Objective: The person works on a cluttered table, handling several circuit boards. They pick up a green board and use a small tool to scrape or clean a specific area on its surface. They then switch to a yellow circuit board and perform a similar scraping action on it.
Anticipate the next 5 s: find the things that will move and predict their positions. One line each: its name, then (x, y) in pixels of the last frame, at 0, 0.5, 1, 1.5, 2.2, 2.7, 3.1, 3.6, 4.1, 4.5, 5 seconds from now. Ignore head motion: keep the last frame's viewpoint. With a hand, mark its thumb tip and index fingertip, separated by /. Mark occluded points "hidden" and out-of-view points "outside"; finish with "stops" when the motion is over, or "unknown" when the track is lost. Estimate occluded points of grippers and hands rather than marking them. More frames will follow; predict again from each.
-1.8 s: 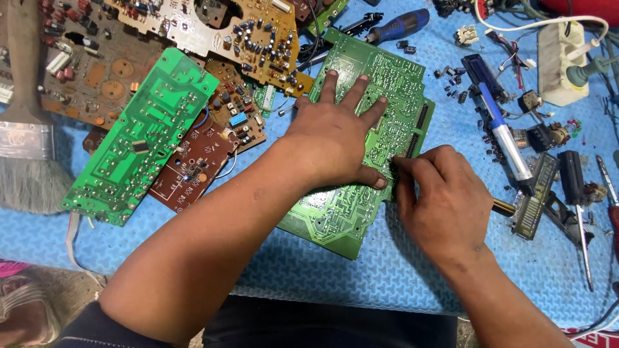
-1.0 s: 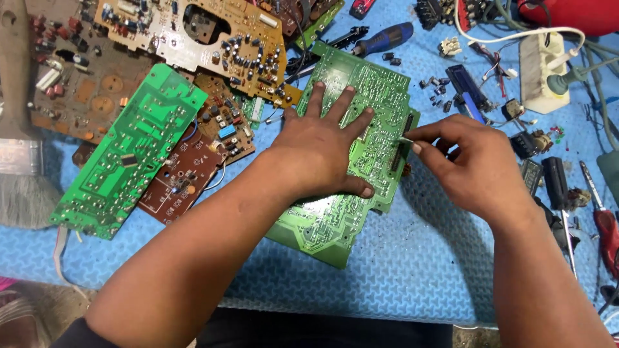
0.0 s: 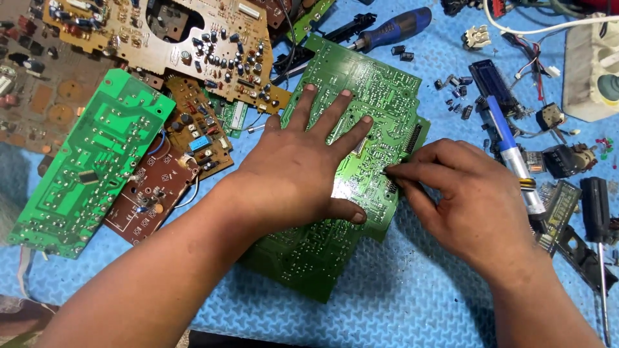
small scraping tool with yellow-black handle: (440, 179) (428, 178) (449, 176) (445, 187) (437, 186) (432, 187) (431, 190) (453, 191) stops
right hand: (392, 180)/(386, 170) (400, 182)/(391, 170) (420, 175)/(406, 162) (410, 187)/(392, 172) (411, 182)/(390, 170) (406, 182)/(388, 168) (409, 186)/(387, 166) (404, 187)/(387, 168) (404, 187)/(389, 167) (402, 185)/(388, 164) (393, 184)/(387, 166)

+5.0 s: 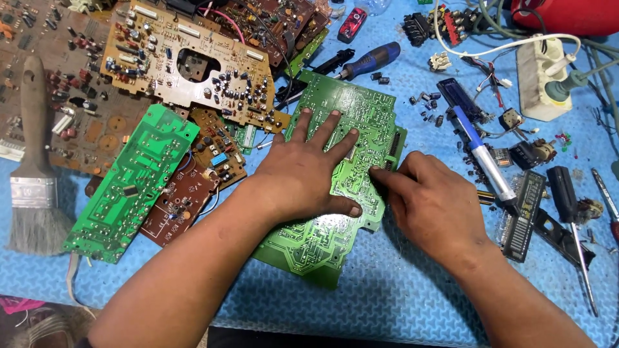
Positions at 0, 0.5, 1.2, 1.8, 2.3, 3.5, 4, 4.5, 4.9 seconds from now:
small scraping tool with yellow-black handle: (432, 187) (433, 189) (432, 190) (435, 189) (435, 192) (417, 183) (415, 182) (415, 178) (418, 177)
right hand: (381, 185)/(374, 171) (380, 183)/(376, 169) (390, 186)/(378, 166) (386, 188)/(377, 173) (386, 190)/(380, 171) (394, 177)/(382, 164) stops

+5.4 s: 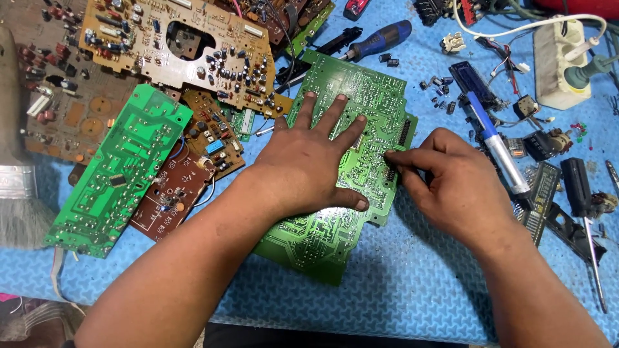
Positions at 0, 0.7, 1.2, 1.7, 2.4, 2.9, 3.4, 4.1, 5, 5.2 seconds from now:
small scraping tool with yellow-black handle: (426, 172) (427, 163) (426, 160) (425, 168) (426, 157) (426, 157) (425, 164) (426, 167) (425, 165) (423, 172)
right hand: (403, 172)/(389, 155) (402, 168)/(387, 154) (403, 165)/(387, 154) (402, 169)/(388, 155) (404, 162)/(382, 152) (404, 166)/(383, 154) (405, 169)/(385, 157) (403, 170)/(387, 155) (406, 171)/(384, 154) (398, 178)/(378, 163)

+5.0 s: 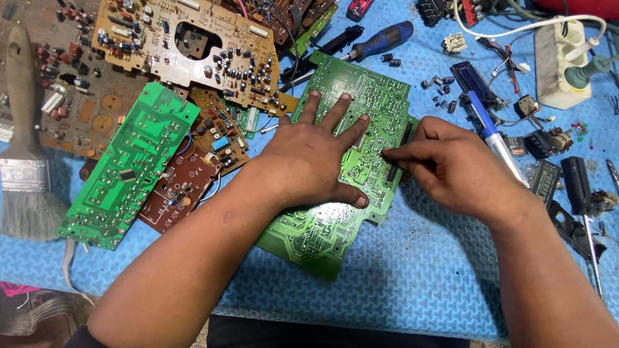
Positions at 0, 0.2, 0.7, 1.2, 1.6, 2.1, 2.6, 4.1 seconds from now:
small scraping tool with yellow-black handle: (426, 162) (423, 169) (426, 169) (424, 175) (425, 175) (434, 162) (434, 161) (431, 151)
right hand: (407, 168)/(385, 152) (398, 175)/(379, 161) (402, 168)/(387, 152) (401, 174)/(385, 158) (404, 173)/(386, 157) (412, 162)/(401, 146) (412, 156)/(398, 142) (410, 153)/(396, 137)

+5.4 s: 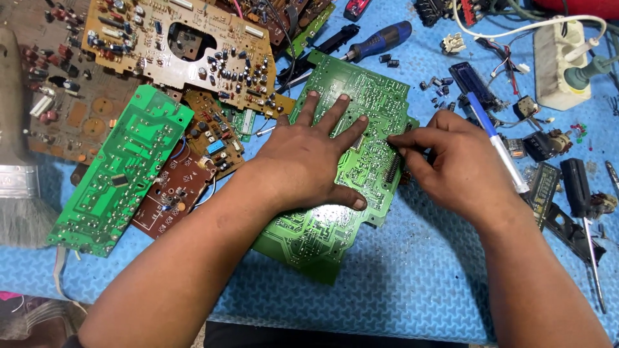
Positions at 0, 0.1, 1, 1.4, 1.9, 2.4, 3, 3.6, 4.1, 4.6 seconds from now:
small scraping tool with yellow-black handle: (427, 153) (427, 155) (428, 155) (428, 154) (434, 155) (436, 169) (438, 171) (436, 174) (431, 178) (426, 179)
right hand: (406, 154)/(392, 136) (407, 155)/(394, 140) (407, 157)/(394, 142) (406, 155)/(393, 143) (412, 157)/(404, 138) (414, 165)/(396, 149) (422, 169)/(394, 149) (419, 169)/(393, 147) (414, 174)/(393, 150) (412, 174)/(392, 146)

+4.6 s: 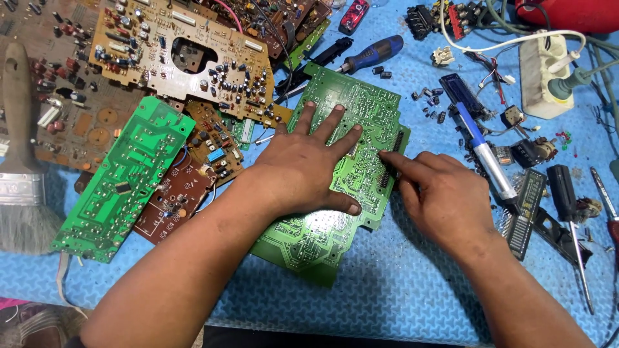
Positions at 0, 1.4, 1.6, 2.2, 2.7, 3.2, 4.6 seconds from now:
small scraping tool with yellow-black handle: (417, 184) (420, 180) (417, 180) (425, 171) (418, 182) (414, 182) (407, 186)
right hand: (404, 179)/(384, 152) (406, 177)/(385, 151) (405, 179)/(384, 148) (404, 167)/(384, 145) (400, 178)/(382, 149) (399, 176)/(382, 150) (393, 176)/(379, 150)

